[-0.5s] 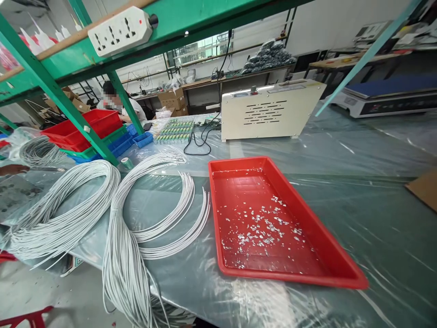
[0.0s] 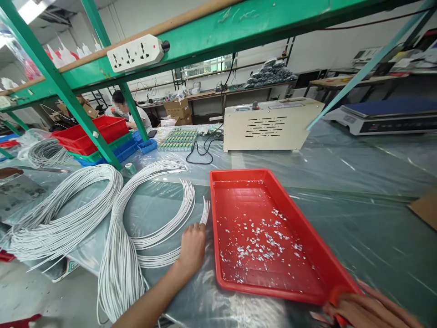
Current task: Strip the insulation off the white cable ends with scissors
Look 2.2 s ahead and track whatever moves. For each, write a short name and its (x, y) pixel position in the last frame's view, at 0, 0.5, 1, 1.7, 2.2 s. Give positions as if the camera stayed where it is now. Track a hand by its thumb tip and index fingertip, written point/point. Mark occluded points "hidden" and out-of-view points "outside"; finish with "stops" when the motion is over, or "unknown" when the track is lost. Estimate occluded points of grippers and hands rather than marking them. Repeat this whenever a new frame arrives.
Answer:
orange-handled scissors: hidden (300, 285) (253, 282) (255, 274) (261, 294)
white cable: (179, 252) (168, 270) (175, 278) (189, 267) (195, 254)
left hand: (200, 236)/(208, 234) (206, 245)/(209, 249) (218, 274)/(224, 274) (228, 278)/(239, 280) (221, 261)/(232, 272)

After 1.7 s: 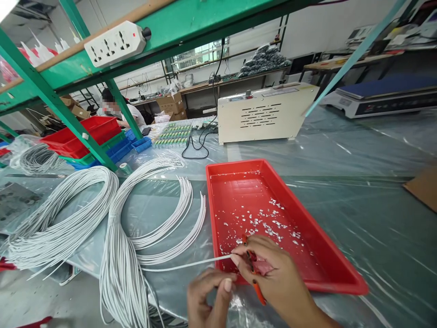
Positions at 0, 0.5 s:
orange-handled scissors: (252, 268) (259, 288)
white cable: (186, 265) (191, 252)
left hand: (226, 274)/(237, 274) (217, 257)/(229, 267)
right hand: (236, 256)/(236, 265) (236, 276)/(238, 288)

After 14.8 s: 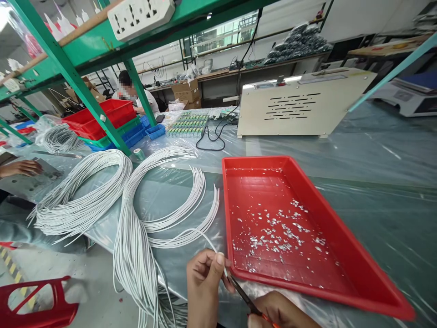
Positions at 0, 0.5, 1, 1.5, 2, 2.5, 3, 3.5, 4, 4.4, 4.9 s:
orange-handled scissors: hidden hidden (263, 294) (259, 285) (255, 284) (257, 289) (267, 286) (281, 277) (274, 271) (270, 260) (257, 254)
white cable: (199, 232) (200, 232) (200, 237) (196, 243) (191, 254) (198, 240) (203, 238) (192, 253) (191, 250) (189, 253) (191, 250)
left hand: (223, 252)/(231, 267) (225, 253)/(229, 271) (227, 256)/(229, 273) (231, 263)/(231, 277) (233, 267)/(237, 276) (230, 257)/(231, 275) (230, 251)/(238, 273) (250, 261)/(268, 260) (246, 263)/(254, 265) (250, 267)/(256, 272) (250, 274)/(243, 244)

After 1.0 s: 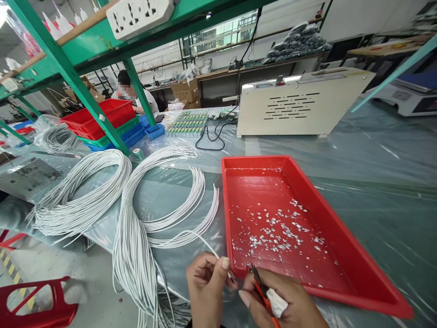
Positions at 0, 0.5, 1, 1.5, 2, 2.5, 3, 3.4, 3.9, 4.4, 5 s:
orange-handled scissors: (263, 293) (259, 285) (255, 284) (257, 288) (267, 286) (281, 277) (273, 271) (269, 260) (257, 254) (259, 265) (266, 270)
white cable: (199, 237) (195, 243) (191, 254) (198, 240) (203, 238) (191, 253) stops
left hand: (226, 256)/(228, 273) (230, 262)/(230, 277) (233, 267)/(236, 276) (229, 257)/(230, 275) (230, 251)/(238, 273) (250, 261)/(268, 259) (246, 263)/(253, 265) (249, 267)/(255, 272) (249, 274)/(243, 243) (243, 267)/(241, 251) (245, 266)/(243, 254)
right hand: (242, 289)/(251, 301) (238, 284)/(242, 286) (241, 283)/(251, 291) (245, 288)/(252, 297) (244, 275)/(247, 289) (264, 266)/(260, 274) (247, 269)/(250, 266) (244, 257)/(248, 261) (239, 251)/(245, 264) (236, 250)/(253, 262) (260, 260)/(270, 271)

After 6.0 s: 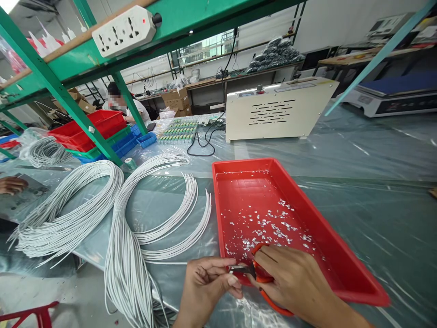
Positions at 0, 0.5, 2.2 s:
white cable: (181, 263) (181, 263) (180, 274)
left hand: (237, 275)/(236, 262) (236, 276)/(235, 263) (230, 274)/(240, 279)
right hand: (254, 260)/(263, 274) (251, 262)/(261, 276) (231, 269)/(237, 280)

